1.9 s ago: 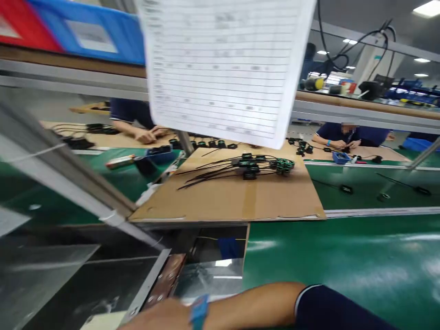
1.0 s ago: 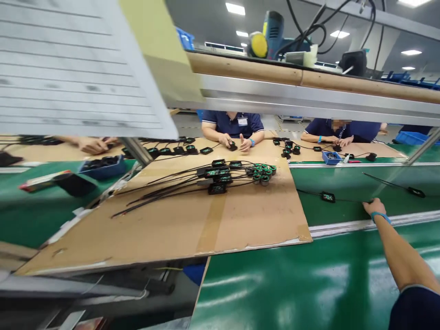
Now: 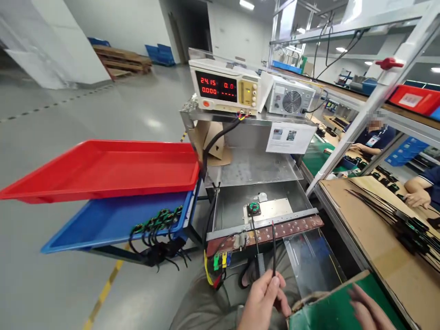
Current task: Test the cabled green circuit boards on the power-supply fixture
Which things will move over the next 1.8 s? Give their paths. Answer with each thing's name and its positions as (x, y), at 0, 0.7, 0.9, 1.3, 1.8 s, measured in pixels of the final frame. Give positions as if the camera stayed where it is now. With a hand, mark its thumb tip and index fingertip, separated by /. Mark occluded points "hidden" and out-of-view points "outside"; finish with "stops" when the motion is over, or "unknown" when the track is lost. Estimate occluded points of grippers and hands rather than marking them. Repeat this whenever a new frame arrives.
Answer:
cabled green circuit board: (258, 252) (255, 248) (256, 252) (259, 243) (260, 246)
left hand: (277, 276)/(281, 289) (228, 257)/(226, 267) (220, 282)/(214, 289) (204, 265)/(210, 270) (207, 273)/(215, 260)

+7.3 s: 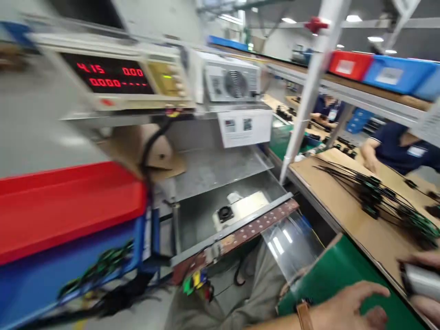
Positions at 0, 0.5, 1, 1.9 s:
cabled green circuit board: hidden (207, 281) (195, 266) (194, 257)

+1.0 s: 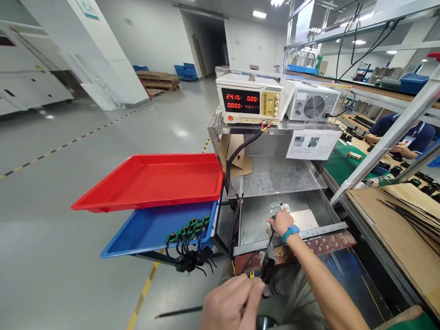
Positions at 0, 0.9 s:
cabled green circuit board: (267, 267) (276, 260)
left hand: (269, 288)/(266, 303) (258, 275)/(255, 285)
right hand: (271, 218)/(277, 219) (270, 288)/(269, 290)

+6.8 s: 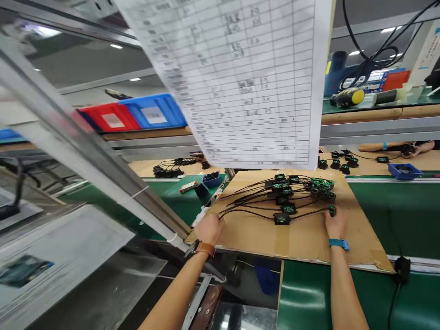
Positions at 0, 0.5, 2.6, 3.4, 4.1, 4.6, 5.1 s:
cabled green circuit board: (396, 298) (396, 298) outside outside outside outside outside
left hand: (220, 218)/(218, 224) (235, 238)/(232, 232) unknown
right hand: (326, 210)/(332, 206) (322, 209)/(322, 201) outside unknown

